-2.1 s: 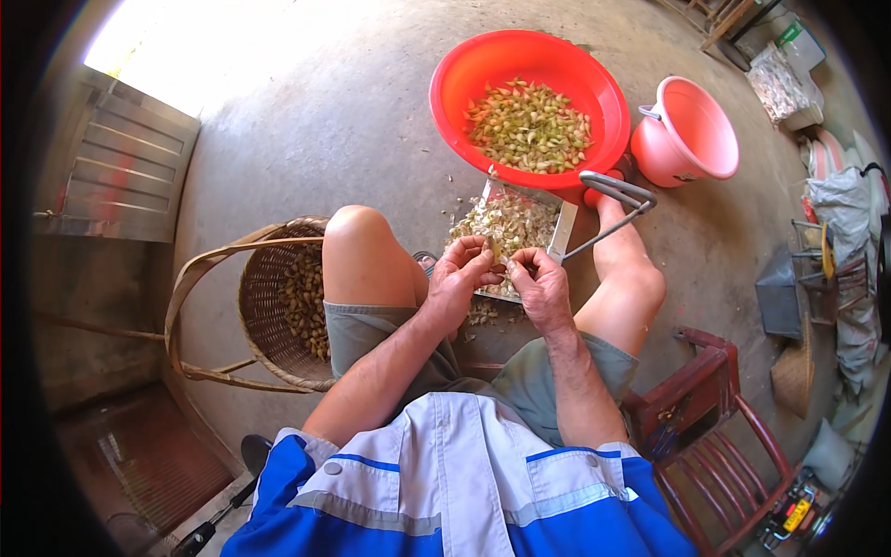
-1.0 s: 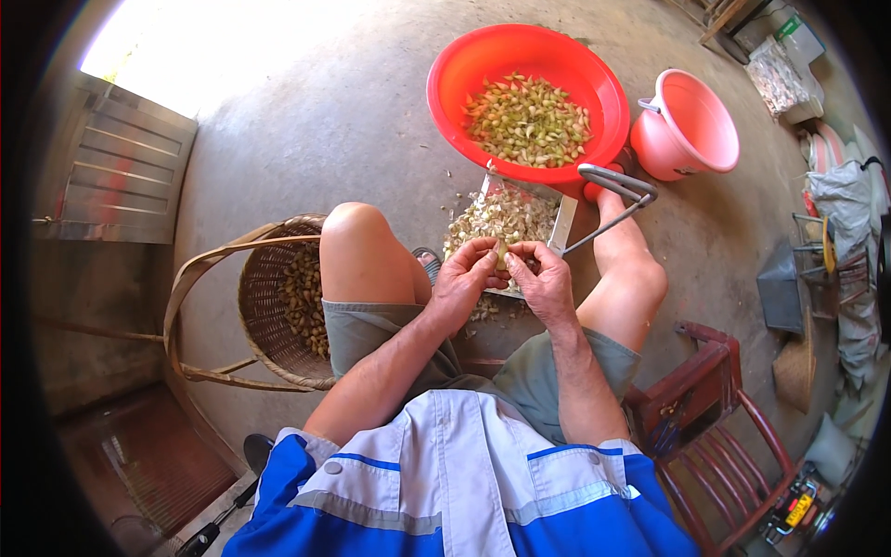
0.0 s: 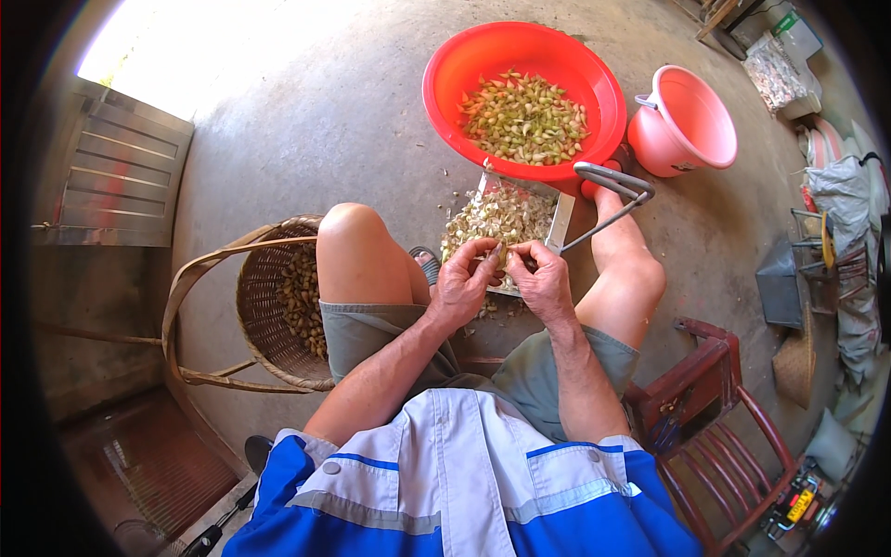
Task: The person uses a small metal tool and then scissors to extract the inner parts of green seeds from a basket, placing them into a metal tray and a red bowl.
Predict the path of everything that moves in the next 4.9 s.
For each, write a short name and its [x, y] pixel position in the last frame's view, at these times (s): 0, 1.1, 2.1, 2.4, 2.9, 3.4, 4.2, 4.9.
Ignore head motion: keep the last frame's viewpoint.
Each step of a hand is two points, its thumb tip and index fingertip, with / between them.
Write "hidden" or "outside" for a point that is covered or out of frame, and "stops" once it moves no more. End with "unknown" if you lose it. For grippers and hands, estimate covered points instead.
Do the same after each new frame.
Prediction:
small pale green bulb: [501, 258] [502, 259] [498, 256] [481, 239] [493, 249] stops
left hand: [497, 258]/[498, 247] [498, 261]/[502, 249] [492, 256]/[490, 245] [475, 243]/[471, 229] [486, 250]/[488, 238] [495, 258]/[497, 240] [499, 265]/[503, 244] [495, 262]/[494, 246]

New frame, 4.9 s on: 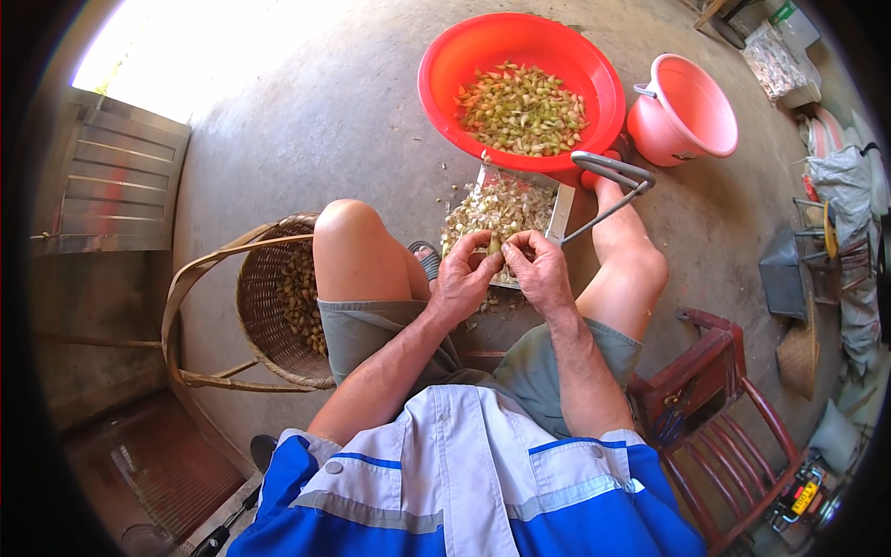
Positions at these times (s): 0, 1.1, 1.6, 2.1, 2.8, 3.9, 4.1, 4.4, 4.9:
small pale green bulb: [496, 245] [494, 248] [502, 251] [502, 249] [501, 251] [487, 244] [490, 244] [473, 233] [481, 238]
left hand: [495, 256]/[493, 239] [490, 252]/[497, 233] [501, 262]/[504, 243] [501, 262]/[504, 243] [500, 262]/[501, 243] [479, 243]/[483, 230] [486, 246]/[488, 230] [478, 239]/[469, 228] [464, 231]/[474, 228]
right hand: [506, 247]/[508, 250] [526, 236]/[528, 230] [511, 247]/[511, 247] [510, 248]/[511, 246] [511, 248]/[511, 248] [500, 256]/[506, 251] [504, 253]/[511, 251] [506, 249]/[514, 247] [513, 246]/[509, 229]

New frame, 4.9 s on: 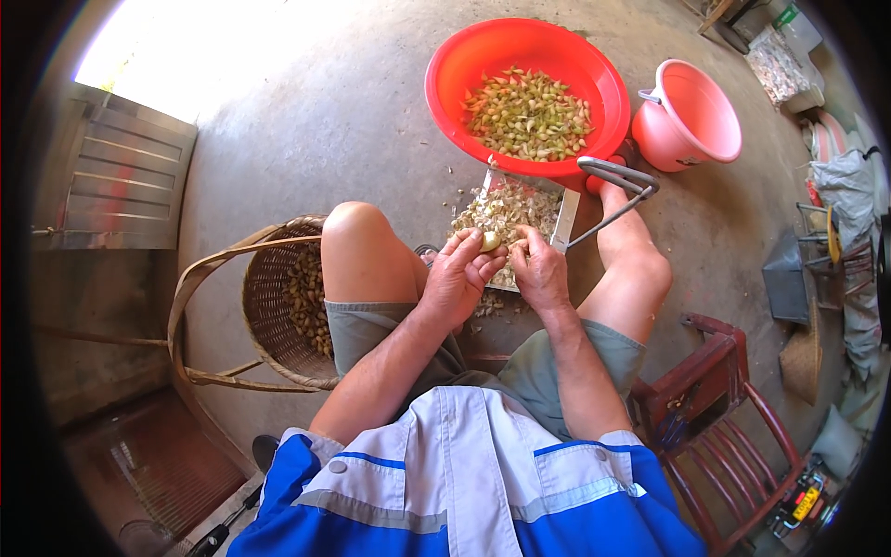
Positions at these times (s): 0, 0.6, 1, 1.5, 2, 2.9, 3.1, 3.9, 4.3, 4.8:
small pale green bulb: [489, 241] [487, 246] [479, 243] [488, 244] [487, 245] [488, 291] [485, 293] [485, 299] [485, 295] [478, 287]
blue-handled scissors: [672, 421] [672, 421] [672, 421] [672, 421] [675, 409] [653, 398] [561, 359] [527, 342] [533, 335] [614, 345]
left hand: [472, 234]/[481, 232] [468, 231]/[494, 245] [459, 229]/[484, 246] [468, 228]/[492, 246] [474, 230]/[491, 247] [484, 303]/[495, 282] [483, 307]/[494, 284] [485, 313]/[498, 289] [479, 312]/[493, 279] [473, 301]/[480, 275]
right hand: [520, 250]/[516, 233] [518, 249]/[515, 241] [502, 262]/[500, 250] [564, 270]/[561, 246] [675, 410]/[683, 409] [642, 395]/[667, 365] [557, 375]/[566, 336] [530, 367]/[534, 329] [525, 363]/[536, 322] [596, 361]/[616, 332]

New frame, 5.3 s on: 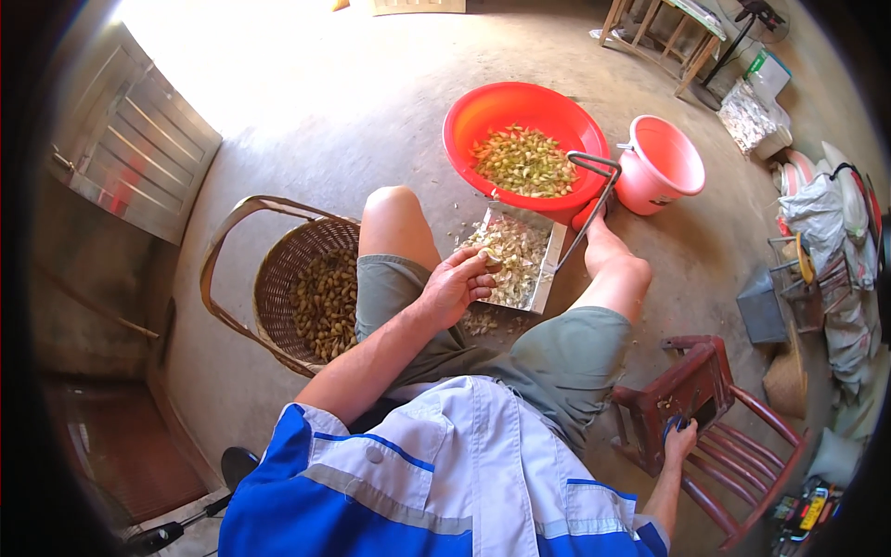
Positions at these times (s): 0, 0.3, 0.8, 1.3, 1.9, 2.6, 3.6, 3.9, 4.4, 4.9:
small pale green bulb: [486, 258] [511, 159] hidden hidden hidden hidden hidden hidden hidden hidden
small pale green bulb: hidden hidden hidden hidden hidden hidden [413, 251] [505, 261] [511, 268] [515, 255]
left hand: [480, 253]/[488, 251] [510, 162]/[512, 165] [319, 200]/[323, 190] [396, 347]/[392, 344] [381, 327]/[383, 318] [393, 320]/[395, 317] [406, 262]/[409, 241] [501, 268]/[502, 252] [511, 275]/[511, 260] [514, 259]/[510, 250]
right hand: [676, 423]/[693, 417] [667, 428]/[685, 421] [641, 328]/[645, 321] [505, 324]/[505, 319] [518, 336]/[519, 330] [523, 337]/[524, 330] [492, 277]/[488, 269] [515, 254]/[513, 253] [523, 268]/[523, 261] [526, 257]/[522, 252]

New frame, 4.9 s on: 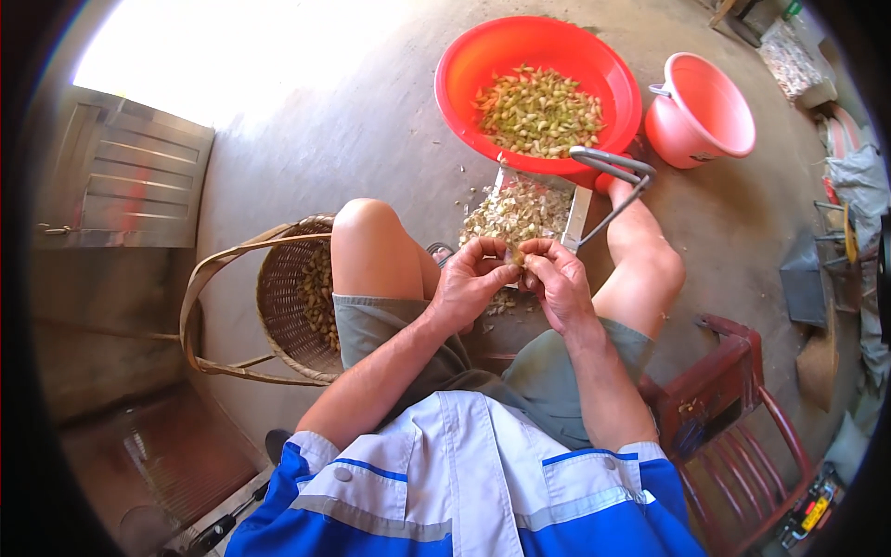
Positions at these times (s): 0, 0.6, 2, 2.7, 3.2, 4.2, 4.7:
small pale green bulb: [515, 258] [494, 261] [507, 265] stops
left hand: [513, 266]/[509, 250] [491, 275]/[494, 252] [506, 268]/[503, 253] stops
right hand: [529, 259]/[525, 252] [503, 266]/[508, 263] [518, 265]/[516, 261] [520, 260]/[520, 260] [517, 263]/[521, 265] [515, 266]/[521, 264] [523, 260]/[528, 261]

